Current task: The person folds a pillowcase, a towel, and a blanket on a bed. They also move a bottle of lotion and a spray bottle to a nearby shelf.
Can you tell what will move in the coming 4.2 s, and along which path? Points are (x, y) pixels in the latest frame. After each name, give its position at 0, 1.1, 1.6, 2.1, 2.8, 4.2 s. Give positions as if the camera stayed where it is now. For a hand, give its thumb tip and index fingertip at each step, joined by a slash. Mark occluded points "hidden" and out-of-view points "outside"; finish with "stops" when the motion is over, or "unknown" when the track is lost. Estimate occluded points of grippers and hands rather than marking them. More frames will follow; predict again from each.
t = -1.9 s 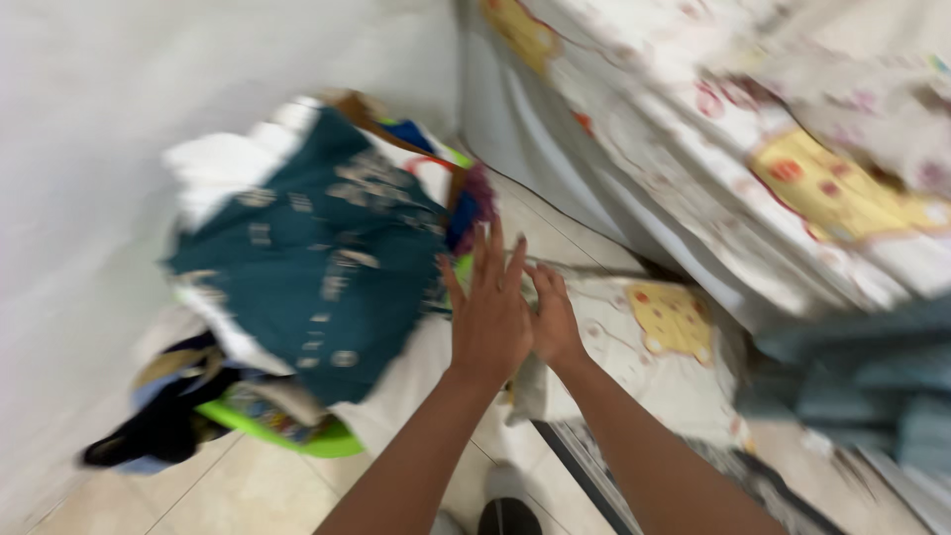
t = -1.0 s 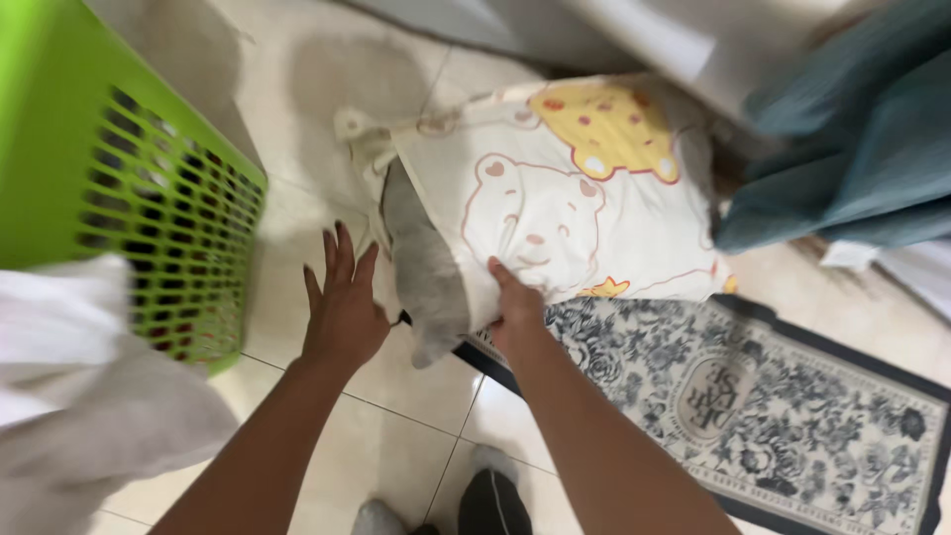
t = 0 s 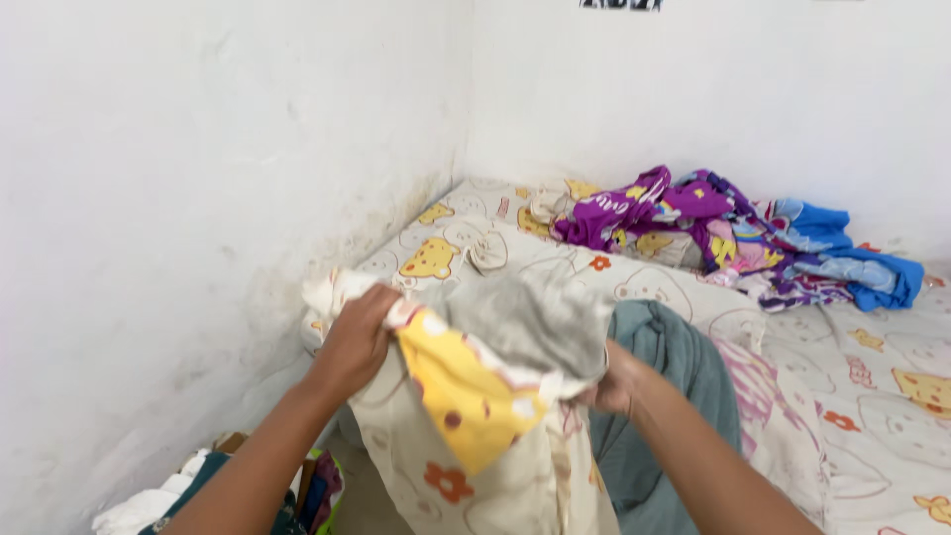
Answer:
cream bear-print pillow in pillowcase: (475, 409) (449, 218) (463, 219) (489, 238) (463, 235) (479, 196)
left hand: (382, 323)/(404, 299) (458, 149)/(463, 141) (522, 151)/(518, 142) (552, 162)/(550, 183) (516, 185)/(485, 212) (493, 86)/(502, 124)
right hand: (566, 331)/(539, 348) (500, 163)/(509, 151) (533, 171)/(521, 190) (576, 157)/(568, 178) (537, 134)/(545, 172) (518, 47)/(515, 79)

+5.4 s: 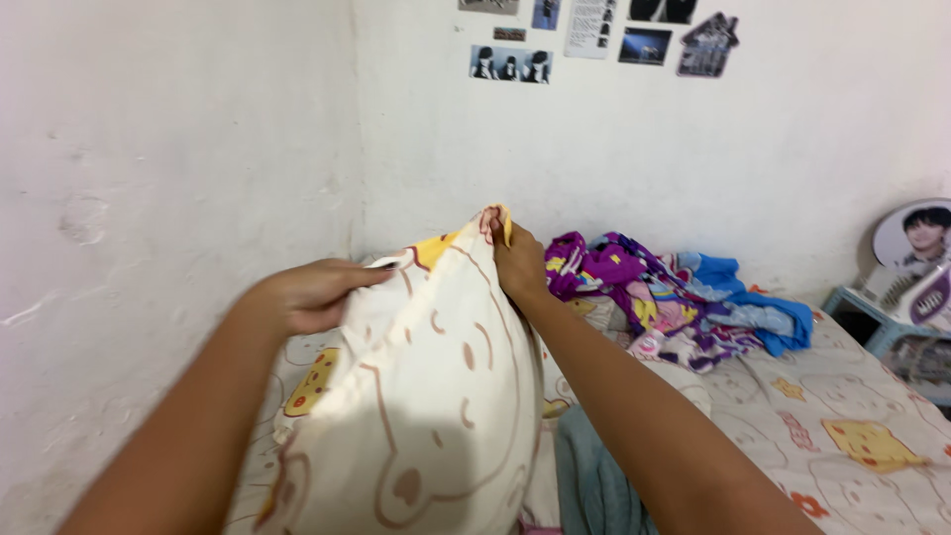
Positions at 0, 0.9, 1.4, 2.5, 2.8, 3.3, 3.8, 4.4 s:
cream bear-print pillow in pillowcase: (423, 401) (413, 386) (352, 331) (310, 352) (315, 352) (333, 337) (323, 347) (351, 326)
long bear-print bolster: (558, 375) (558, 375) (558, 375) (558, 375) (558, 375) (558, 375) (521, 315) (443, 225)
left hand: (391, 270)/(409, 285) (308, 338)/(295, 314) (200, 209)/(170, 179) (301, 358)/(245, 347) (337, 350)/(284, 333) (400, 349)/(393, 311) (375, 339)/(369, 310) (351, 321)/(354, 309)
right hand: (492, 217)/(496, 238) (529, 198)/(537, 224) (508, 115)/(495, 131) (352, 335)/(367, 350) (391, 353)/(392, 369) (428, 388)/(428, 397) (416, 316)/(418, 323) (432, 228)/(433, 233)

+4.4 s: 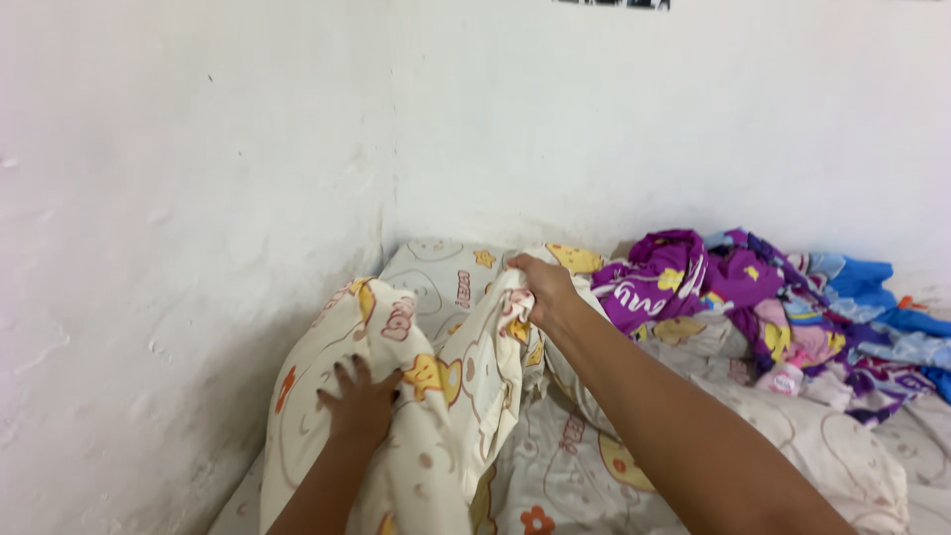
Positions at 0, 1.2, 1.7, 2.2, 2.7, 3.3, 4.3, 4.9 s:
cream bear-print pillow in pillowcase: (394, 409) (480, 361) (430, 441) (438, 466) (420, 450) (379, 389) (371, 417) (369, 457)
left hand: (393, 392)/(395, 369) (380, 264)/(353, 274) (392, 477)/(355, 495) (389, 485)/(377, 495) (342, 457)/(366, 477) (286, 316)/(273, 352) (282, 401)/(279, 426) (262, 414)/(248, 457)
right hand: (512, 260)/(512, 265) (635, 194)/(587, 201) (517, 445)/(548, 419) (527, 449)/(531, 433) (496, 418)/(530, 427) (468, 320)/(464, 332) (436, 408)/(455, 424) (457, 400)/(454, 412)

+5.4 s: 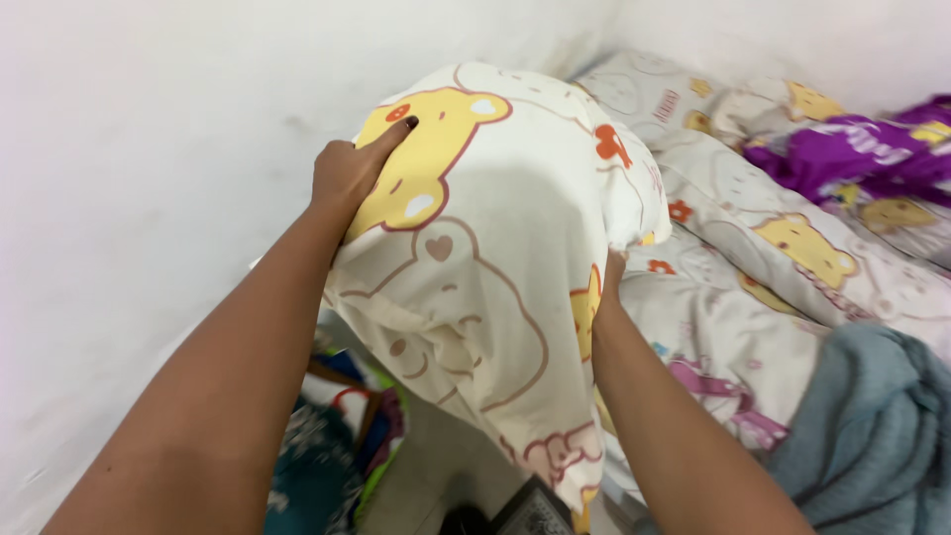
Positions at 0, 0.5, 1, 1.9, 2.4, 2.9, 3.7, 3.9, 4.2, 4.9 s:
cream bear-print pillow in pillowcase: (490, 260) (254, 424) (276, 418) (268, 342) (268, 342) (268, 342) hidden hidden hidden hidden
teal towel: (869, 431) (869, 431) (869, 431) (869, 431) (869, 431) outside outside outside outside outside
left hand: (406, 132)/(377, 180) (15, 335)/outside (243, 509)/(219, 395) (520, 462)/(550, 340) outside/(903, 456) outside/(928, 470) outside outside outside unknown
right hand: (590, 223)/(566, 230) (363, 392)/(355, 394) (280, 456)/(297, 482) (524, 437)/(577, 346) outside outside/(922, 526) outside outside unknown

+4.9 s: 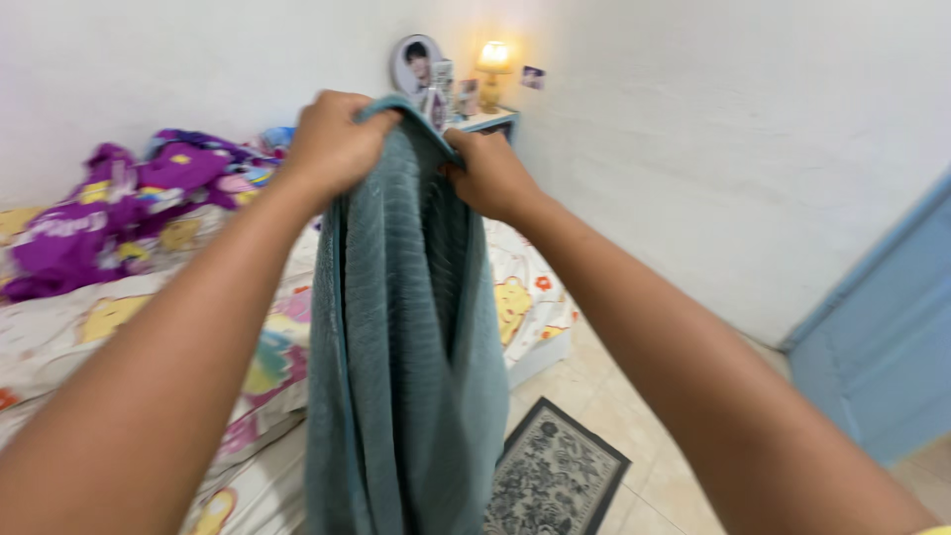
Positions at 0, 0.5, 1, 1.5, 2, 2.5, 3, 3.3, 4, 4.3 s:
teal towel: (404, 327) (435, 333) (425, 310) (359, 295) (318, 311) (311, 316) (291, 317) (282, 315) (224, 314) (180, 332)
left hand: (395, 114)/(384, 128) (380, 95)/(392, 89) (405, 130)/(356, 78) (289, 41)/(277, 48) (235, 83)/(233, 57) (228, 81)/(226, 84) (125, 81)/(132, 76) (114, 57)/(103, 55) (39, 58)/(49, 59) outside
right hand: (443, 169)/(443, 150) (452, 150)/(433, 150) (404, 136)/(400, 163) (374, 229)/(382, 231) (378, 223)/(359, 206) (339, 196)/(344, 181) (344, 238)/(344, 231) (344, 263)/(325, 245) (257, 271)/(217, 265) (250, 363)/(281, 332)

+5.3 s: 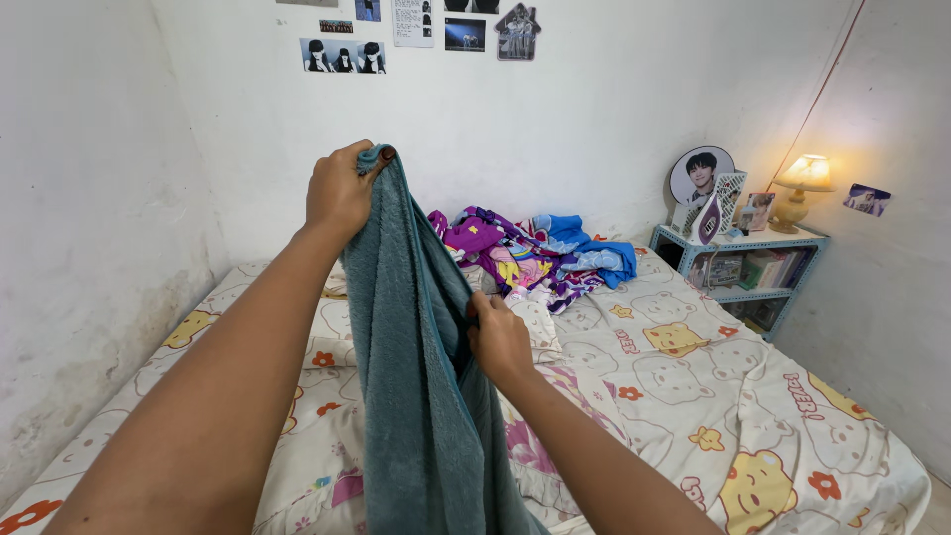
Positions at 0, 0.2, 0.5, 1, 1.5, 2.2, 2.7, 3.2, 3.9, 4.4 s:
teal towel: (428, 357) (420, 359) (419, 361) (424, 348) (420, 348) (381, 293) (381, 295) (353, 306) (367, 323) (383, 329)
left hand: (377, 169)/(378, 161) (365, 169)/(364, 157) (352, 165)/(349, 144) (248, 190)/(238, 182) (441, 224)/(422, 217) (373, 152)/(365, 154) (380, 182)/(364, 180) (375, 213)/(378, 210) (325, 242)/(322, 231) (391, 274)/(386, 253)
right hand: (472, 331)/(473, 310) (473, 346)/(456, 337) (456, 357)/(451, 355) (479, 294)/(472, 298) (451, 234)/(451, 229) (450, 189)/(448, 198) (428, 249)/(423, 234) (371, 232)/(378, 214) (414, 262)/(431, 260) (399, 280)/(401, 277)

